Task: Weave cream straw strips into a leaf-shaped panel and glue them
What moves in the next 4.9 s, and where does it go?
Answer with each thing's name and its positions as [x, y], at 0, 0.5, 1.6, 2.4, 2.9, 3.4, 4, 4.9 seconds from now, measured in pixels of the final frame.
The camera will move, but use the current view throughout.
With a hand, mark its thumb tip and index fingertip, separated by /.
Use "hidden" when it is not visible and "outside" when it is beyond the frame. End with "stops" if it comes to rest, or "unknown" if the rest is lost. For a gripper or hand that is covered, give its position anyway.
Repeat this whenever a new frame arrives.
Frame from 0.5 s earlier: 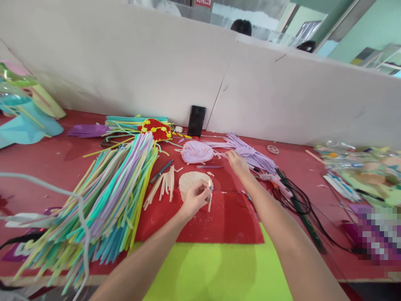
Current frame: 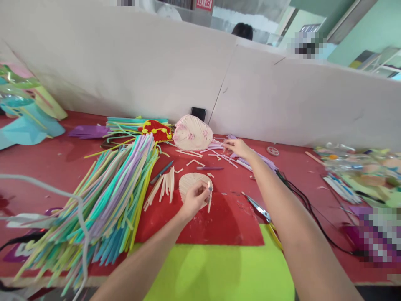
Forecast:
cream and lilac woven leaf panel: [192, 134] hidden [197, 148] stops
short cream strip: [211, 196] [211, 196] [212, 199] [208, 190] stops
left hand: [213, 187]/[208, 192] [213, 188]/[208, 192] [215, 190]/[208, 192] [208, 184]/[205, 187] [204, 182]/[200, 182] [200, 180]/[197, 181] [203, 182]/[201, 183] [207, 184]/[204, 184]

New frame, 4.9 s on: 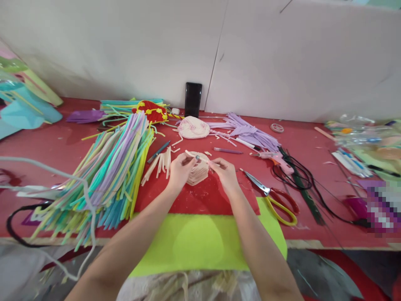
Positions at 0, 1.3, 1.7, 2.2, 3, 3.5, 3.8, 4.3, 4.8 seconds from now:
short cream strip: [200, 161] [205, 164] [206, 164] [204, 164] [206, 164] [206, 165] [206, 166] [205, 169] [204, 171]
left hand: [199, 157]/[197, 159] [205, 162]/[203, 164] [201, 160]/[201, 160] [199, 159]/[198, 161] [202, 163]/[202, 161] [204, 164]/[202, 163] [203, 163]/[199, 161] [203, 164]/[202, 160] [204, 165]/[202, 159]
right hand: [208, 161]/[209, 166] [209, 161]/[209, 165] [208, 161]/[210, 165] [203, 163]/[202, 164] [208, 161]/[206, 166] [208, 162]/[207, 169] [207, 163]/[206, 169] [205, 168]/[205, 175] [204, 172]/[206, 181]

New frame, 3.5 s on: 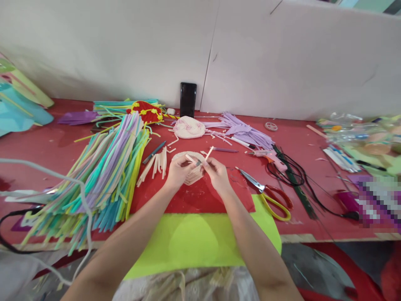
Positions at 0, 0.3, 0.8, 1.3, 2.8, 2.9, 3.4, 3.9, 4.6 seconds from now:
left hand: [199, 163]/[197, 162] [198, 162]/[195, 161] [198, 163]/[197, 159] [199, 164]/[197, 158] [196, 161]/[195, 155] [196, 161]/[196, 157] [195, 161]/[195, 156] [194, 159]/[190, 157] [197, 161]/[193, 160]
right hand: [203, 162]/[202, 168] [202, 162]/[201, 169] [200, 167]/[201, 174] [199, 172]/[201, 180] [195, 168]/[195, 170] [195, 169]/[194, 170] [197, 166]/[198, 175] [196, 166]/[195, 158] [204, 163]/[201, 163]

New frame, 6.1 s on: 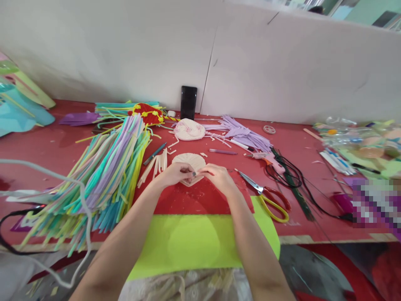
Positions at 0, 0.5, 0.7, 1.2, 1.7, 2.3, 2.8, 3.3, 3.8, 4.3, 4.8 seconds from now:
short cream strip: [197, 174] [197, 175] [198, 171] [199, 169] [200, 166] [200, 167] [199, 169] [198, 171] [199, 169] [197, 173] [198, 180]
left hand: [195, 175]/[194, 176] [193, 175]/[194, 178] [194, 173]/[194, 176] [195, 169]/[196, 172] [192, 167]/[191, 173] [194, 164]/[192, 170] [196, 170]/[196, 176] [196, 172]/[196, 178] [197, 168]/[195, 174] [196, 170]/[199, 168] [194, 176]/[193, 176]
right hand: [200, 173]/[198, 174] [200, 173]/[197, 174] [201, 172]/[198, 172] [202, 167]/[201, 169] [203, 165]/[204, 167] [202, 167]/[201, 165] [201, 170]/[199, 169] [201, 170]/[199, 171] [200, 170]/[197, 170] [197, 173]/[196, 174] [197, 177]/[199, 180]

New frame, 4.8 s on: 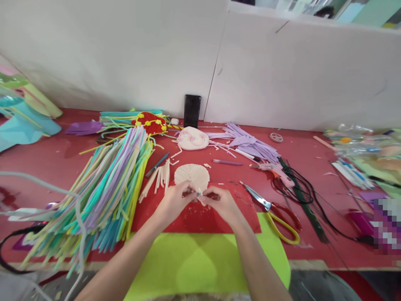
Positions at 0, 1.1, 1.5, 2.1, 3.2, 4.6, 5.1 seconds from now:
short cream strip: [201, 199] [210, 183] [210, 184] [204, 186] [199, 188] stops
left hand: [197, 194]/[196, 194] [180, 179]/[180, 167] [182, 183]/[182, 168] [202, 189]/[204, 189] [194, 187]/[196, 187] [192, 184]/[194, 186] [193, 185]/[194, 184]
right hand: [200, 196]/[202, 199] [209, 183]/[211, 185] [210, 184]/[212, 185] [203, 188]/[205, 190] [201, 187]/[203, 190] stops

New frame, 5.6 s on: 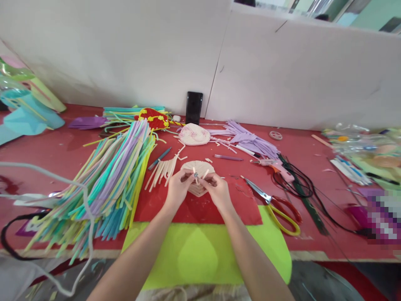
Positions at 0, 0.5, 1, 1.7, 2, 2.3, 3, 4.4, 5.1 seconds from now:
short cream strip: [200, 180] [200, 181] [199, 181] [199, 194] stops
left hand: [195, 175]/[195, 174] [194, 175]/[194, 174] [194, 174]/[193, 172] [195, 180]/[193, 180] [191, 188]/[188, 187] [190, 196]/[191, 187] [196, 213]/[199, 197] [192, 199]/[198, 194] [196, 197]/[200, 195]
right hand: [200, 178]/[202, 180] [198, 181]/[197, 183] [196, 182]/[197, 185] [205, 183]/[205, 178] [210, 187]/[212, 184] [208, 188]/[210, 189] [206, 187]/[208, 187] [212, 194]/[205, 190] [207, 195]/[204, 196]

